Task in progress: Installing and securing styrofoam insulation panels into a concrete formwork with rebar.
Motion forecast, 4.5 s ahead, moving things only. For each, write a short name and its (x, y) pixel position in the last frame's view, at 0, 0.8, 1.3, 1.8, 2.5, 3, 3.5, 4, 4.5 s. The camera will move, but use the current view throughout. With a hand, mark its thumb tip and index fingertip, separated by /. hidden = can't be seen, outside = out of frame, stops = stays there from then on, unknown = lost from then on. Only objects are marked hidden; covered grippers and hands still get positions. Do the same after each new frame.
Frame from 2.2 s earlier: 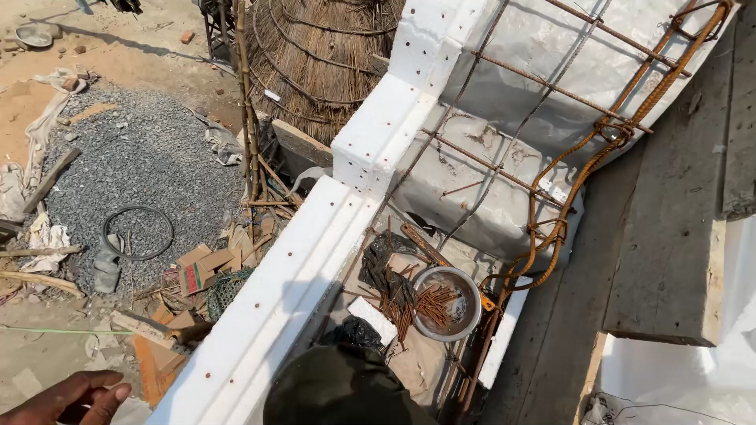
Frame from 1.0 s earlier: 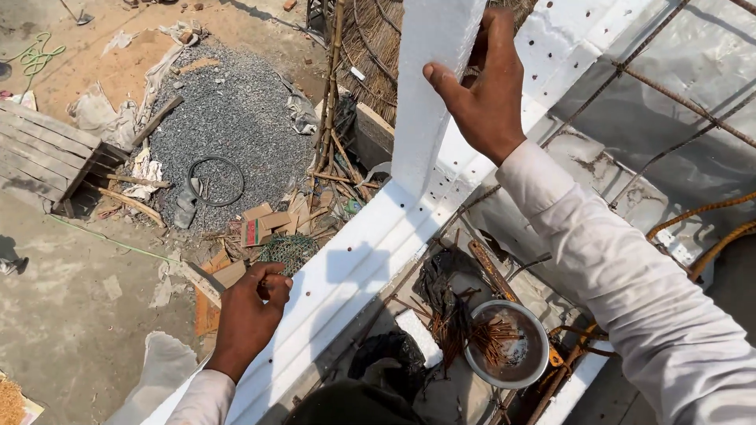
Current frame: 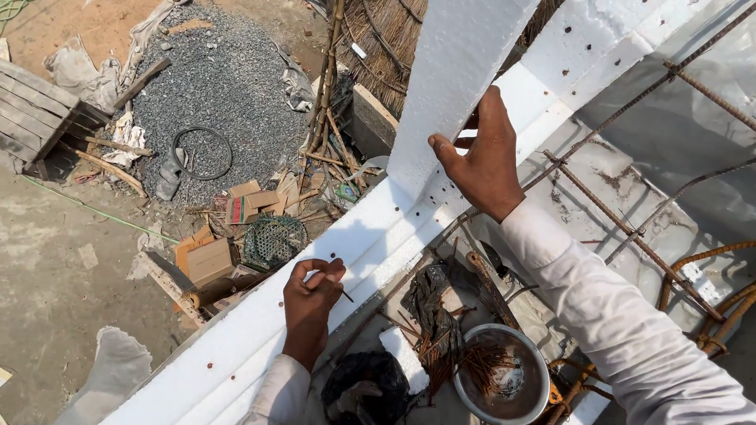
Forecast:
long white styrofoam panel: (455, 77) (467, 88) (473, 67) (487, 70) (493, 59) (493, 75) stops
rusty nail: (343, 292) (396, 204) (399, 206) (397, 205) (407, 203) (408, 202) (409, 198) (411, 199) hidden
left hand: (335, 281)/(333, 267) (385, 214)/(381, 211) (383, 216)/(379, 214) (383, 218)/(378, 216) (409, 205)/(404, 204) (404, 219)/(402, 205) (413, 220)/(408, 198) (411, 215)/(403, 193) (444, 165)/(403, 131)
right hand: (431, 137)/(460, 90) (425, 170)/(441, 143) (429, 170)/(449, 152) (432, 170)/(457, 157) (427, 178)/(449, 160) (432, 176)/(456, 167) (429, 175)/(450, 166) (431, 175)/(450, 163) (434, 174)/(456, 161)

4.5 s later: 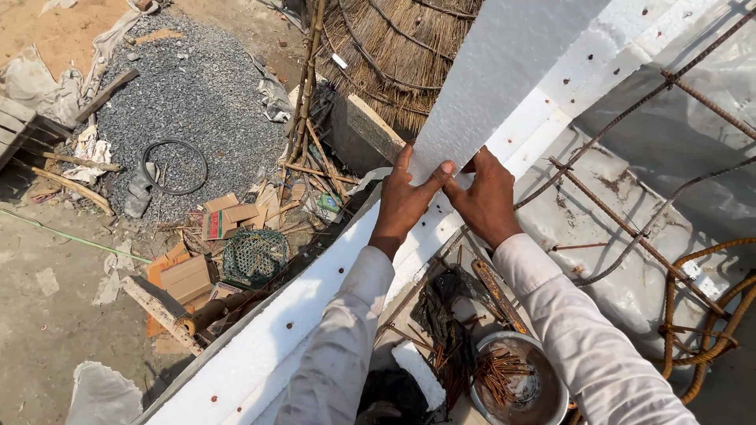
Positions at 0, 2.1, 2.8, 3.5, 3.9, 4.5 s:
long white styrofoam panel: (502, 73) (512, 82) (509, 68) (528, 55) (524, 52) (516, 56)
claw hammer: hidden hidden (435, 265) (439, 249) stops
left hand: (457, 169)/(408, 135) (450, 171)/(415, 149) stops

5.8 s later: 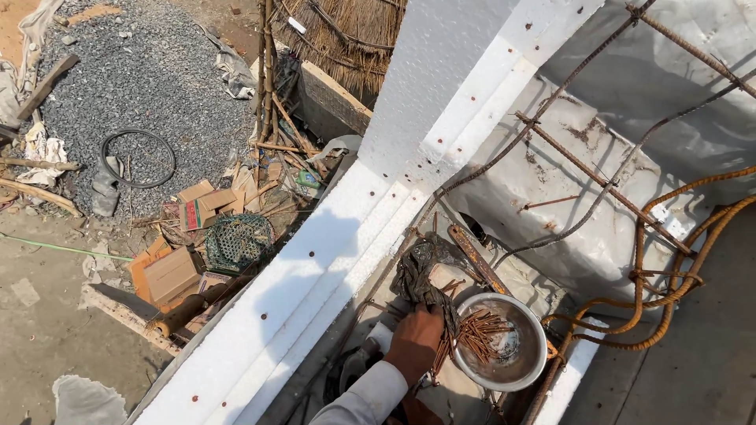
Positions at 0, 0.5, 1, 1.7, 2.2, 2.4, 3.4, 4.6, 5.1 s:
long white styrofoam panel: (431, 65) (431, 65) (431, 65) outside outside outside (443, 22) (454, 23) (456, 22)
rusty nail: hidden hidden (385, 162) (401, 150) (401, 149) (403, 149) (400, 151) (405, 148) (408, 145)
left hand: (428, 336)/(431, 321) (418, 281)/(417, 277) (373, 169)/(375, 154) (388, 160)/(395, 153) (390, 158)/(394, 152) (393, 153)/(397, 149) (394, 160)/(395, 159) (409, 184)/(401, 152) (411, 181)/(406, 143)

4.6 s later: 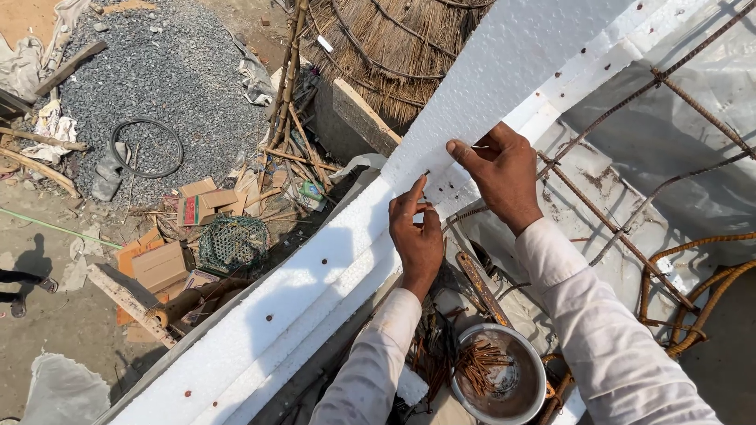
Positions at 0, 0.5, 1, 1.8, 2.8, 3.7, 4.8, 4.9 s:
long white styrofoam panel: (502, 68) (504, 68) (471, 129) stops
left hand: (428, 210)/(423, 178) (430, 208)/(429, 170) (415, 248)/(412, 222) (413, 352)/(417, 341) (393, 325)/(399, 322) (424, 373)/(428, 361) (427, 320)/(431, 323) (418, 307)/(423, 316)
right hand: (449, 148)/(479, 161) (449, 149)/(478, 161) (459, 165)/(491, 143) (439, 350)/(440, 343) (412, 317)/(407, 313) (477, 379)/(483, 362) (438, 339)/(432, 335) (435, 327)/(425, 317)

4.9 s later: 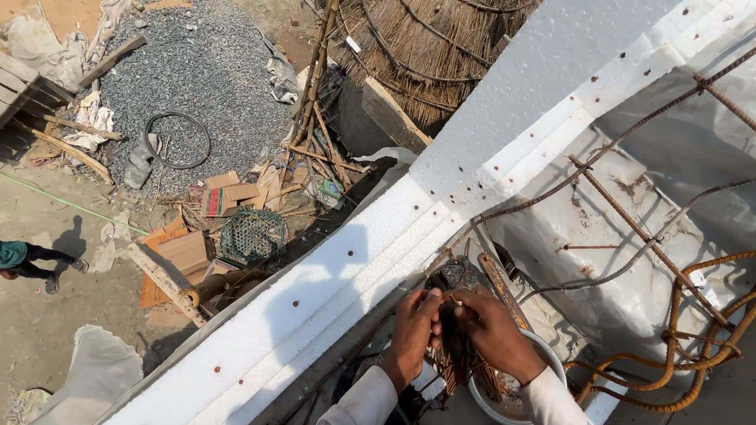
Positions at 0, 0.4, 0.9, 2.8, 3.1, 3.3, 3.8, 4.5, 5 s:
long white styrofoam panel: (543, 73) (543, 73) (543, 73) (543, 73) (532, 84) (529, 87) (555, 62) (553, 68) (551, 69)
rusty nail: (449, 300) (430, 253) (419, 183) (444, 155) (443, 159) (442, 161) (439, 167) hidden hidden
rusty nail: hidden hidden hidden hidden hidden hidden hidden (445, 173) (450, 153)
left hand: (437, 294)/(441, 304) (419, 261)/(423, 256) (412, 189)/(412, 188) (443, 169)/(448, 164) (448, 184)/(447, 160) (441, 195)/(439, 168) (435, 202)/(430, 187) (442, 184)/(442, 175) (445, 164)/(446, 159)
right hand: (454, 313)/(444, 303) (455, 266)/(460, 248) (486, 160)/(520, 143) unknown

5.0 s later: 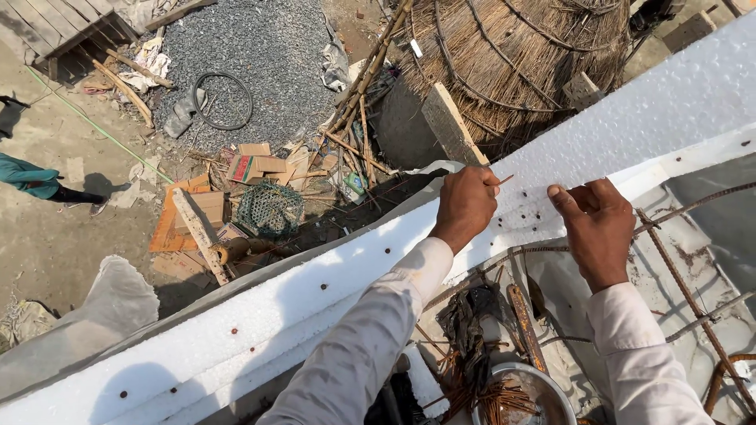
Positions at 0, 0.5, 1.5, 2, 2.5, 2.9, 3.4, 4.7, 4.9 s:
long white styrofoam panel: (632, 124) (654, 114) (647, 112) (664, 93) (659, 98) (655, 98) (636, 112) (622, 86) (615, 90)
rusty orange utility knife: (527, 329) (527, 329) (527, 329) (527, 329) (527, 329) (527, 329) (527, 329) (591, 303) (616, 299)
left hand: (497, 190)/(498, 185) (501, 179)/(501, 174) (480, 192)/(485, 181) (482, 190)/(491, 177) (497, 190)/(505, 173) (490, 199)/(504, 173) (482, 210)/(490, 186) (594, 172)/(557, 73) (578, 171)/(549, 85)
right hand: (551, 191)/(572, 206) (546, 190)/(569, 205) (545, 189)/(565, 204) (541, 187)/(560, 201) (541, 185)/(561, 199) (541, 186)/(562, 200) (549, 202)/(572, 201) (554, 285)/(551, 265) (570, 273)/(555, 263)

